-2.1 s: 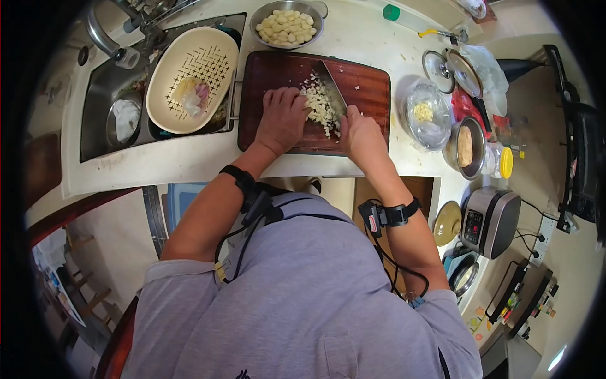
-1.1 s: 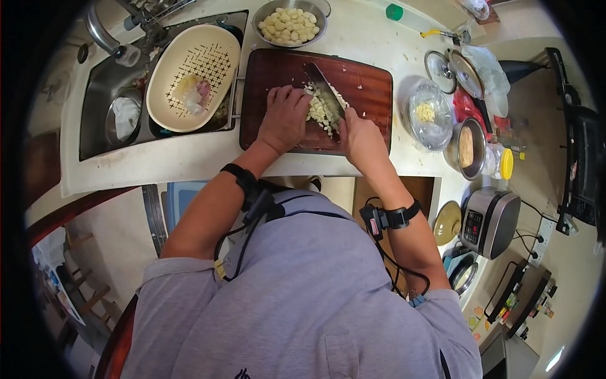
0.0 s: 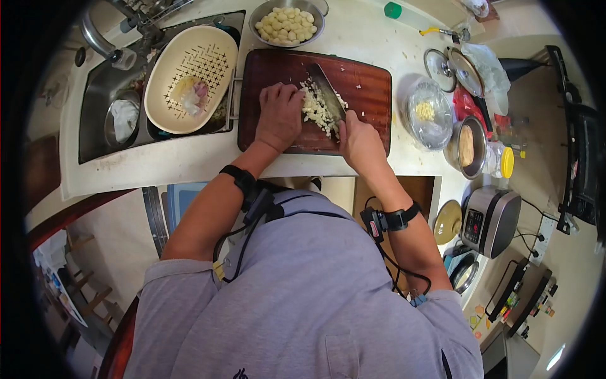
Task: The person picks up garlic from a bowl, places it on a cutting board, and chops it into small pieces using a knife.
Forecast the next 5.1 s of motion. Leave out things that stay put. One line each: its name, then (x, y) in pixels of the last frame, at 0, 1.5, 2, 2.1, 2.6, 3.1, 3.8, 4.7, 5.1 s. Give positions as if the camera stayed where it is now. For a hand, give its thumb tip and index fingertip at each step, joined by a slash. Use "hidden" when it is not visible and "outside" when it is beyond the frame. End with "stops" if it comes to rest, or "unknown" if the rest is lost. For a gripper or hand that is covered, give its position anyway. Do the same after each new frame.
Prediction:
left hand: (299, 106)/(303, 92) (317, 129)/(311, 101) (305, 122)/(302, 102) (304, 122)/(301, 104) (305, 116)/(305, 105) (310, 116)/(309, 106) (305, 115)/(308, 106) (303, 104)/(305, 94) (298, 108)/(302, 99)

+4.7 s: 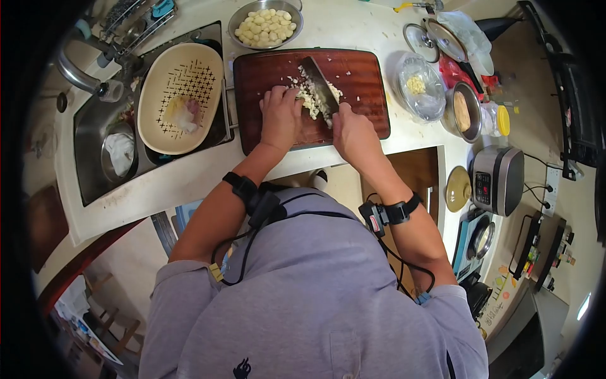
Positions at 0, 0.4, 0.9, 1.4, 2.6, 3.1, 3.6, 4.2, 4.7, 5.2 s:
steel cleaver knife: (320, 84) (317, 84) (315, 86) (322, 83) (307, 88) (310, 84) (299, 92) (312, 84) (316, 82) (307, 88)
left hand: (298, 100)/(299, 90) (295, 105)/(297, 95) (299, 109)/(299, 97) (305, 114)/(306, 106) (285, 106)/(284, 98) (282, 102)/(280, 89) (252, 106)/(254, 89) (295, 121)/(287, 99) (308, 115)/(294, 100) (295, 123)/(285, 104)
right hand: (335, 115)/(342, 117) (333, 116)/(340, 117) (331, 116)/(338, 119) (337, 113)/(344, 116) (324, 118)/(331, 120) (326, 114)/(334, 117) (319, 119)/(325, 121) (328, 114)/(335, 115) (332, 111)/(338, 112) (325, 116)/(332, 118)

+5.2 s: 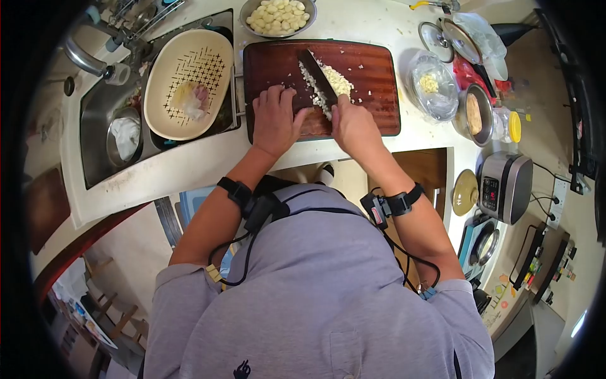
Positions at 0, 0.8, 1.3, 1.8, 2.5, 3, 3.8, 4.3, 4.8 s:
steel cleaver knife: (317, 79) (333, 73) (331, 77) (347, 72) (339, 65) (357, 79) (366, 96) (396, 103) (353, 86)
left hand: (304, 114)/(294, 93) (313, 118)/(303, 93) (316, 118)/(300, 92) (327, 122)/(305, 89) (330, 118)/(320, 100) (365, 149)/(359, 102) (352, 138)/(359, 100) (317, 116)/(311, 79) (332, 127)/(312, 80)
right hand: (334, 108)/(342, 111) (352, 101)/(360, 101) (349, 107)/(355, 109) (371, 99)/(376, 100) (363, 88)/(371, 88) (371, 100)/(370, 110) (382, 123)/(381, 134) (402, 137)/(405, 142) (360, 121)/(365, 124)

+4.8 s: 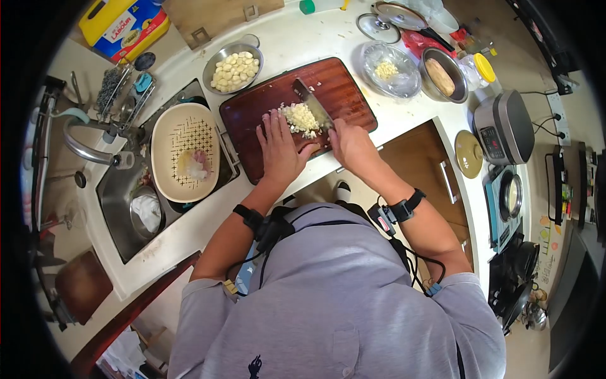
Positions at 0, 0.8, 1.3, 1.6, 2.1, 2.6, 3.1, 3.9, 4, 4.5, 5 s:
steel cleaver knife: (313, 104) (306, 98) (302, 95) (297, 90) (300, 94) (298, 99) (291, 106) (290, 99) (289, 102) (290, 106) (291, 106)
left hand: (315, 146)/(281, 114) (314, 137)/(284, 112) (311, 136)/(287, 116) (310, 135)/(287, 116) (309, 137)/(290, 116) (310, 139)/(293, 121) (309, 137)/(292, 121) (300, 135)/(290, 124) (296, 135)/(289, 126) (309, 138)/(290, 125) (308, 138)/(289, 127)
right hand: (331, 131)/(338, 131) (335, 113)/(338, 112) (335, 111)/(336, 109) (328, 109)/(331, 101) (328, 110)/(332, 104) (322, 118)/(329, 115) stops

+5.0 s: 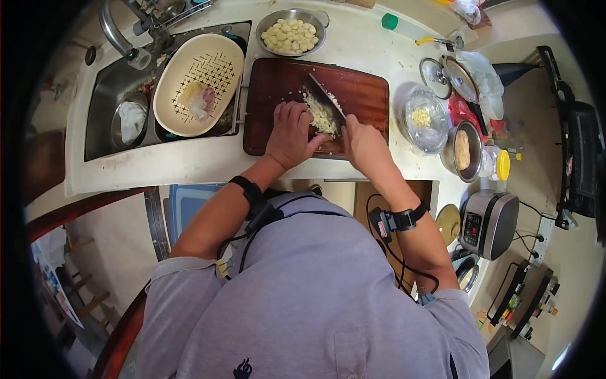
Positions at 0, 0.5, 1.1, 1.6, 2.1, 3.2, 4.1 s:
steel cleaver knife: (325, 99) (326, 101) (326, 100) (322, 105) (325, 102) (345, 92) (339, 92)
left hand: (321, 137)/(310, 117) (321, 139)/(312, 117) (315, 137)/(302, 117) (316, 138)/(304, 119) (313, 129)/(303, 117) (302, 124)/(304, 116) (301, 121)/(304, 110)
right hand: (344, 129)/(351, 130) (347, 129)/(353, 130) (346, 128)/(354, 128) (342, 133)/(350, 133) (343, 131)/(350, 131) (361, 121)/(367, 122) (355, 116)/(362, 117)

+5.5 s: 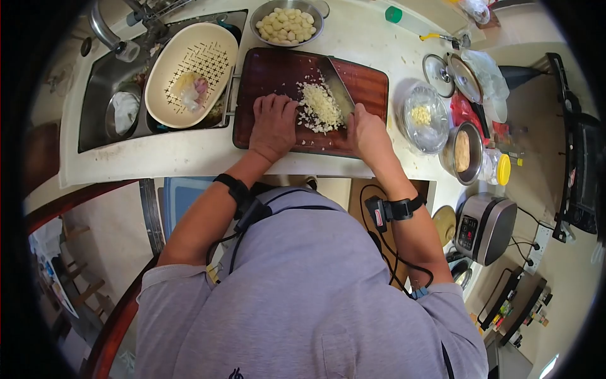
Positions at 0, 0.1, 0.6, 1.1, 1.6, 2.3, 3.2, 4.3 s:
steel cleaver knife: (337, 86) (337, 85) (338, 83) (337, 83) (330, 80) (307, 93) (327, 89) (350, 92)
left hand: (292, 114)/(296, 103) (293, 114)/(296, 103) (292, 115)/(295, 104) (292, 115)/(296, 104) (290, 113)/(293, 104) (289, 117)/(293, 107) (303, 127)/(300, 111) (317, 123)/(313, 107)
right hand: (349, 114)/(357, 116) (350, 114)/(358, 116) (349, 114)/(357, 116) (348, 114)/(356, 116) (345, 111)/(353, 113) (326, 121)/(334, 123) (360, 112)/(362, 111) (359, 127)/(364, 129)

